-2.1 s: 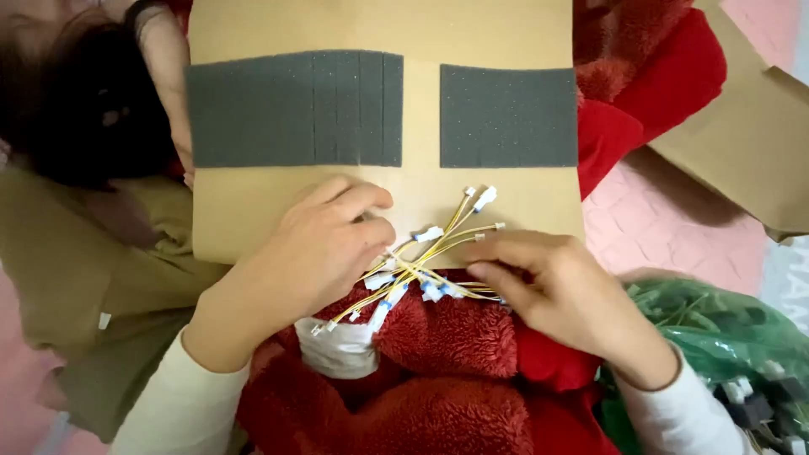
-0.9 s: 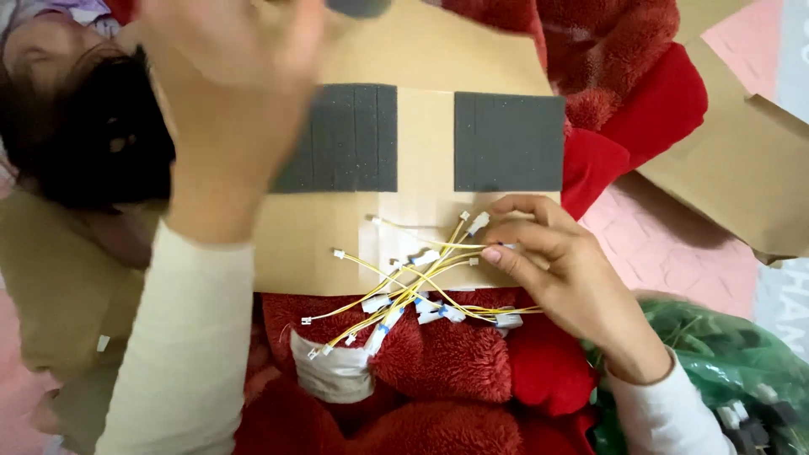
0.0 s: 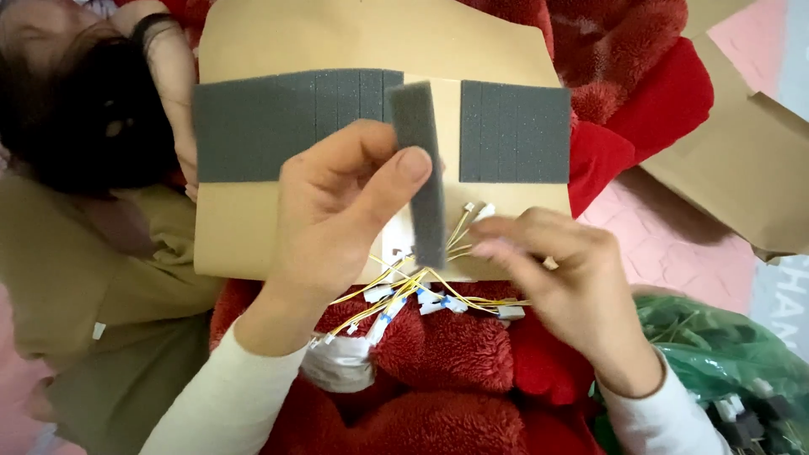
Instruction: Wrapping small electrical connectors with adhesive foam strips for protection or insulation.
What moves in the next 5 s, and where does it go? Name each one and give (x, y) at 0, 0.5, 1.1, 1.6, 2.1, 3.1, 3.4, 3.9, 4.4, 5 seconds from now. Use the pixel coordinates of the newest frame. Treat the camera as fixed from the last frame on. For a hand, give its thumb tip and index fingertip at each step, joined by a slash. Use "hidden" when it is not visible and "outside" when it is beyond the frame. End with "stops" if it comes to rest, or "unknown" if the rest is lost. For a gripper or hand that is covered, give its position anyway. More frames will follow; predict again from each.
gray foam strip: (421, 174) (465, 277) (461, 288) (490, 236) (498, 245) (502, 227) (504, 263) (491, 252) (490, 258) (488, 272)
yellow wire with white connectors: (455, 255) (446, 205) (445, 212) (457, 219) (433, 224) (508, 262) (514, 256) (506, 268) (510, 274) (503, 275)
left hand: (415, 171)/(425, 160) (485, 257)/(481, 275) (490, 256)/(486, 276) (492, 259)/(484, 265) (493, 280)/(493, 229) (487, 263)/(498, 235) (486, 281)/(507, 240) (486, 291)/(495, 240) (474, 268)/(489, 235) (478, 303)/(501, 250)
right hand: (481, 254)/(475, 234) (530, 251)/(525, 228) (518, 263)/(522, 240) (522, 257)/(516, 243) (530, 266)/(531, 241) (512, 279)/(521, 253) (516, 279)/(524, 228) (521, 290)/(524, 267) (521, 294)/(531, 267) (519, 298)/(523, 262)

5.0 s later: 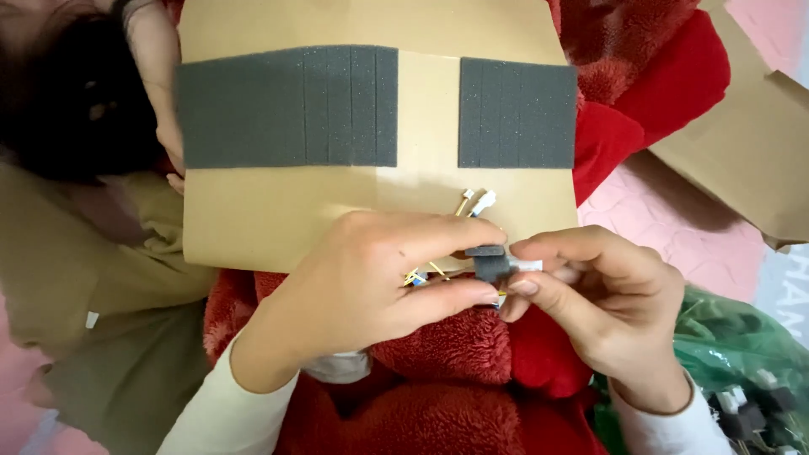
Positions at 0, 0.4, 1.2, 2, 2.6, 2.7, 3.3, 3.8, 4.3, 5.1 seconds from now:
gray foam strip: (489, 263) (489, 265) (493, 262) (411, 200) (425, 200) stops
gray foam strip: (469, 112) (469, 112) (469, 112) (469, 112) (476, 114) (469, 100) (529, 222) (440, 272) (460, 303) (504, 253)
yellow wire with white connectors: (506, 265) (505, 270) (493, 264) (354, 202) (364, 201) stops
yellow wire with white connectors: hidden hidden hidden (461, 288) (445, 270) (444, 267) (461, 286) (493, 234) (448, 212) (467, 211)
left hand: (479, 296)/(503, 241) (472, 266)/(497, 239) (485, 269)/(493, 257) (411, 259)/(408, 252) (466, 160)/(475, 129) (452, 78)/(459, 53) (522, 374)/(523, 262) (461, 224)/(469, 233) (497, 252)/(487, 275) (497, 242)/(490, 252)
right hand: (522, 289)/(526, 252) (508, 289)/(524, 263) (516, 254)/(508, 243) (487, 301)/(476, 285) (494, 302)/(483, 289) (491, 302)/(482, 288) (481, 304)/(478, 283) (514, 250)/(486, 223) (556, 225)/(533, 227) (526, 252)/(518, 247)

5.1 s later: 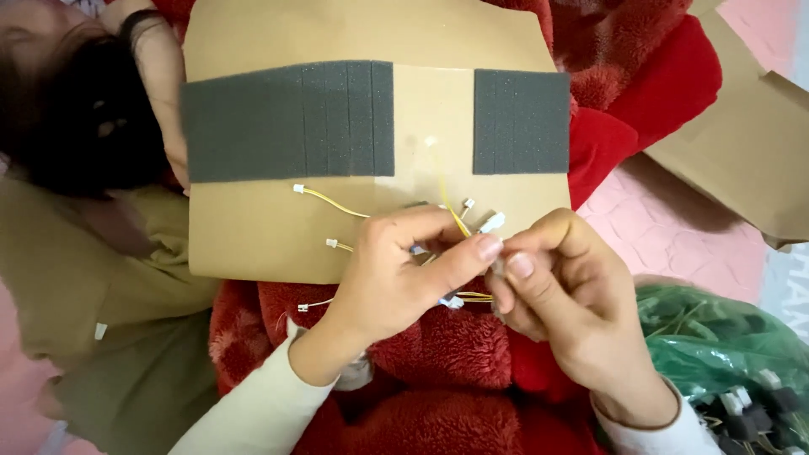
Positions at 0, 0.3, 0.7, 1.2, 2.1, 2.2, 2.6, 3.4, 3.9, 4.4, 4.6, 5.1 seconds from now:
gray foam strip: (493, 263) (500, 248) (463, 270) (507, 219) (489, 256) (492, 261) (492, 272) (490, 275) (495, 276) (493, 273) (486, 274) (477, 280)
yellow wire with white connectors: (459, 221) (440, 210) (444, 282) (482, 272) (504, 275) (502, 272) (474, 278) (472, 276) (479, 275) (470, 273) (478, 277) (464, 278)
left hand: (489, 252)/(483, 261) (477, 246)/(484, 216) (494, 223)/(411, 257) (480, 259)/(497, 136) (480, 296)/(488, 265) (482, 303)/(489, 277) (493, 309)/(516, 267) (490, 308)/(515, 270) (493, 307)/(514, 268) (498, 309)/(500, 251) (495, 295)/(497, 246) (465, 257)/(476, 255)
right hand: (518, 261)/(510, 256) (541, 248)/(527, 240) (499, 320)/(505, 300) (514, 283)/(514, 271) (512, 300)/(521, 269) (514, 296)/(528, 268) (522, 297)/(530, 268) (522, 298)/(529, 271) (525, 295)/(536, 264) (523, 285)/(530, 264) (513, 277)/(523, 239) (501, 296)/(510, 243)

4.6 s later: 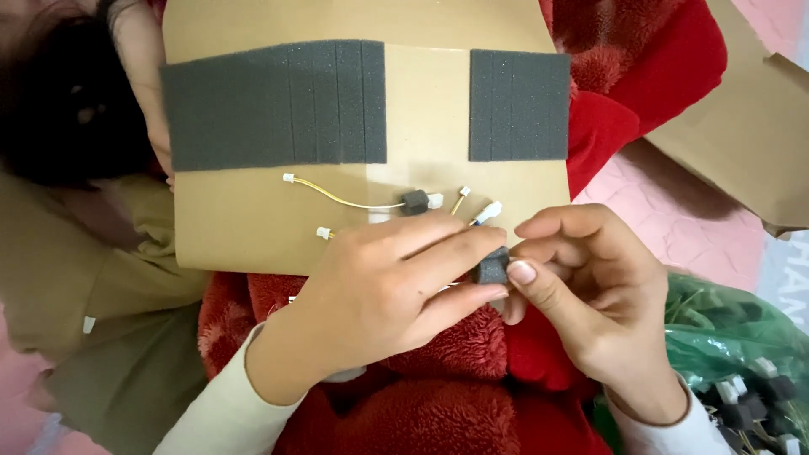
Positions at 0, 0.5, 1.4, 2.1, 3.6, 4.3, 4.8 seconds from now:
gray foam strip: (493, 267) (484, 274) (420, 191) (425, 181) stops
gray foam strip: (480, 105) (480, 105) (480, 105) (480, 105) (503, 238) (475, 307) (461, 313)
yellow wire with white connectors: (487, 270) (471, 271) (404, 240) (407, 206) stops
yellow wire with white connectors: hidden hidden hidden (450, 278) hidden (434, 204) (435, 204)
left hand: (501, 289)/(505, 237) (471, 250)/(482, 247) (425, 193)/(419, 177) (436, 268)/(423, 265) (465, 232)/(464, 189) (495, 250)/(498, 260) (491, 246)/(481, 269)
right hand: (519, 270)/(529, 231) (505, 289)/(516, 234) (554, 232)/(548, 188) (463, 282)/(446, 267) (493, 303)/(471, 271) (525, 268)/(540, 217) (513, 275)/(531, 249)

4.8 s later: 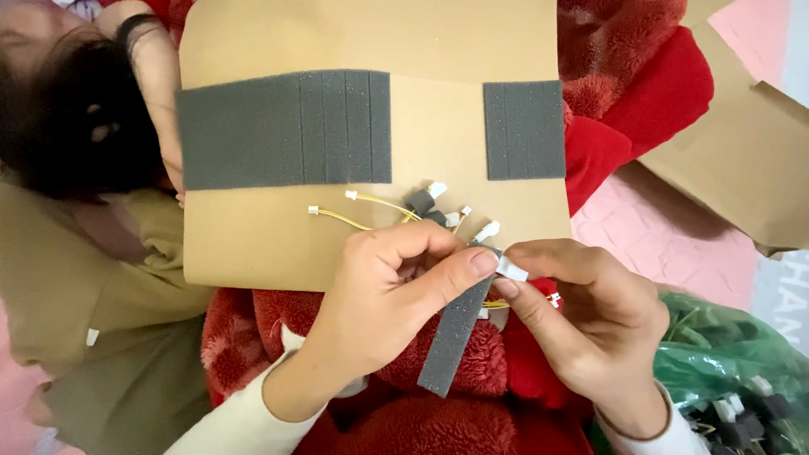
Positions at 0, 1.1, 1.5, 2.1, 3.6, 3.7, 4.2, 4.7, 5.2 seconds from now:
gray foam strip: (455, 329) (461, 310) (453, 317) (482, 244) (488, 290) (487, 293) (488, 299) (491, 306) (486, 324)
yellow wire with white connectors: (430, 224) (434, 218) (429, 293) (448, 304) (468, 303) (465, 301) (464, 301) (461, 306) (454, 321)
left hand: (483, 265)/(474, 286) (448, 240)/(439, 254) (469, 258)/(444, 310) (477, 282)/(499, 164) (484, 331)/(495, 297) (486, 331)/(511, 287) (476, 332)/(506, 284) (483, 344)/(500, 295) (471, 342)/(481, 322)
right hand: (506, 292)/(522, 266) (508, 297)/(518, 284) (494, 365)/(488, 348) (491, 325)/(509, 307) (514, 327)/(525, 298) (517, 320)/(526, 296) (515, 321)/(528, 296) (517, 322)/(531, 310) (511, 327)/(499, 308)

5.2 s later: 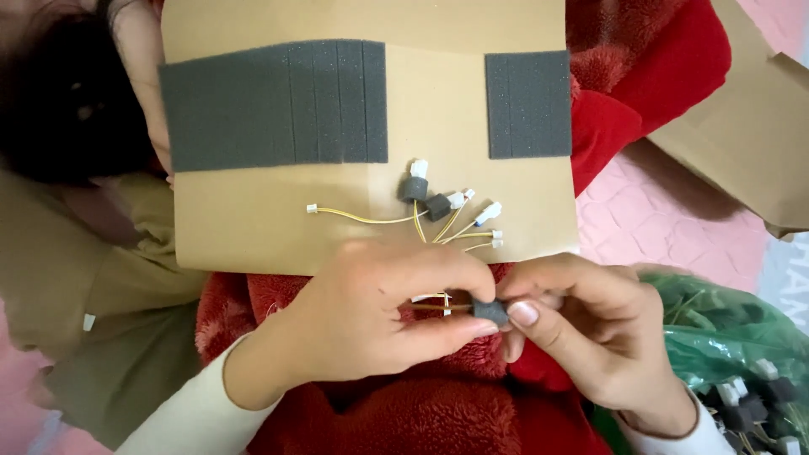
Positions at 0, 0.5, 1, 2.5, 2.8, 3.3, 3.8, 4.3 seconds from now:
gray foam strip: (490, 311) (413, 181) (428, 160) stops
gray foam strip: (497, 106) (497, 106) (497, 106) (497, 106) (529, 122) outside (573, 240) (468, 263)
yellow wire with white connectors: (458, 307) (424, 177) (386, 164) stops
yellow wire with white connectors: hidden (446, 241) (453, 222) (457, 267) (462, 267) (460, 270) (466, 274) (498, 339)
left hand: (475, 329)/(486, 309) (404, 207)/(418, 173) (427, 246)/(423, 243) (506, 81)/(494, 80) (518, 155)/(521, 118) outside (520, 328)/(504, 246) (465, 207)/(485, 213)
right hand: (516, 314)/(505, 294) (557, 232)/(542, 210) (537, 250)/(529, 239) (501, 276)/(496, 269) (510, 277)/(503, 270) (506, 281)/(502, 275) (505, 300)/(492, 266) (540, 368)/(548, 357)

